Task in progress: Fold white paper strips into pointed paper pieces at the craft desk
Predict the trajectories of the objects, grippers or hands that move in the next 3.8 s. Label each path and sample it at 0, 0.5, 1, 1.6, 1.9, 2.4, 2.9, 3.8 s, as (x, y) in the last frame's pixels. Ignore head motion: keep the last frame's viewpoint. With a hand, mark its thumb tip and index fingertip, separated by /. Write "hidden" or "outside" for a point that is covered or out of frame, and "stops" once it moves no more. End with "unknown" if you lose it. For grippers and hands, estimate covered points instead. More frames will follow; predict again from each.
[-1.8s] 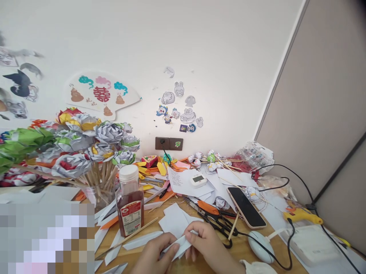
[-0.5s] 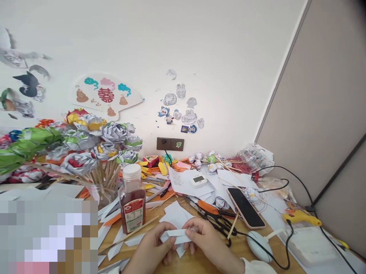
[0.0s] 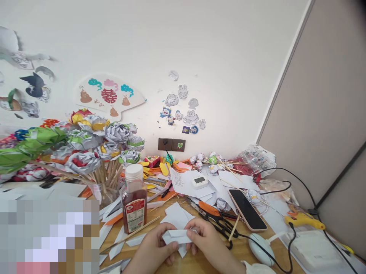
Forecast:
narrow folded white paper strip: (178, 237) (179, 237) (179, 236) (179, 235) (180, 239) (182, 246) (182, 234) (180, 232)
left hand: (184, 241)/(179, 236) (182, 233)/(179, 237) (177, 232)/(177, 232) (182, 237)/(178, 235) (182, 241)/(179, 254) (184, 247)/(176, 264) (184, 232)/(179, 253) (177, 232)/(174, 231)
right hand: (185, 231)/(185, 232) (185, 233)/(184, 235) (184, 234)/(179, 233) (186, 237)/(183, 230) (184, 238)/(182, 234) (183, 237)/(189, 258) (194, 220)/(197, 238) (191, 222)/(190, 237)

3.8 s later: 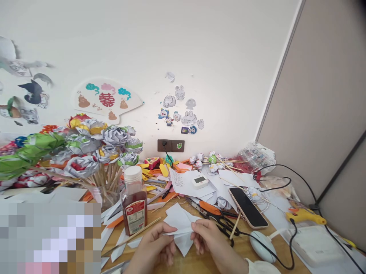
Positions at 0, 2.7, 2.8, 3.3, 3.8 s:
narrow folded white paper strip: (181, 232) (187, 236) (185, 236) (155, 207) (155, 207)
white paper sheet: (179, 218) (179, 218) (179, 218) (179, 227) (183, 227)
left hand: (177, 233)/(175, 232) (182, 237)/(183, 254) (179, 233)/(182, 253) (162, 211)/(171, 217) (171, 220)/(178, 240)
right hand: (191, 222)/(191, 237) (193, 223)/(195, 238) (194, 221)/(195, 236) (185, 249)/(180, 229) (186, 244)/(181, 236)

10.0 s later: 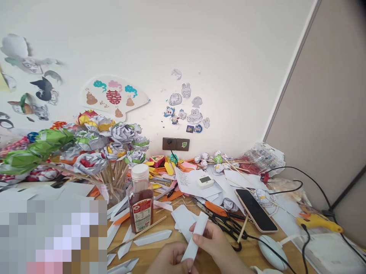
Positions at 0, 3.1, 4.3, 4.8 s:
white paper sheet: (195, 238) (194, 239) (195, 247) (192, 251)
right hand: (193, 236)/(192, 231) (188, 246)/(188, 241) (194, 229)/(191, 237) (188, 238)/(184, 239)

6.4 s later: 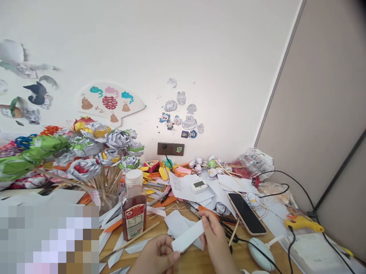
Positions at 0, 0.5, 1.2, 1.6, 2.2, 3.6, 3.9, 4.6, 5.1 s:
white paper sheet: (188, 237) (179, 241) (175, 233) (174, 238) (170, 239) (175, 242) (175, 243) (176, 242) (177, 241)
right hand: (203, 214)/(197, 216) (183, 253)/(179, 255) (183, 247)/(180, 245) (185, 251)/(181, 241) (185, 259)/(175, 255) (181, 259)/(177, 251) (181, 259)/(177, 252) (183, 261)/(179, 248) (184, 260)/(179, 248)

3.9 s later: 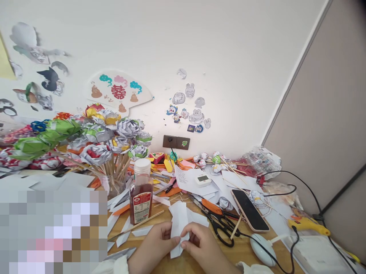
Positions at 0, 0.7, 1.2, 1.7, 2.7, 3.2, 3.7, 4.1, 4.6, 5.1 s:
white paper sheet: (178, 231) (180, 230) (181, 229) (181, 228) (178, 237) (187, 250) (184, 248) (185, 249) (185, 249) (182, 248)
left hand: (188, 239)/(188, 237) (188, 242)/(186, 239) (188, 254)/(185, 239) (186, 257)/(186, 239) (178, 231)/(174, 217) (189, 241)/(185, 245) (184, 230)/(182, 238) (185, 228)/(175, 242) (186, 230)/(177, 241) (180, 222)/(174, 235)
right hand: (184, 246)/(180, 239) (186, 247)/(182, 236) (186, 247)/(182, 235) (186, 248)/(182, 236) (190, 235)/(186, 223) (193, 228)/(186, 227) (186, 234)/(179, 232) (186, 233)/(180, 223) (187, 233)/(180, 223) (189, 240)/(175, 226)

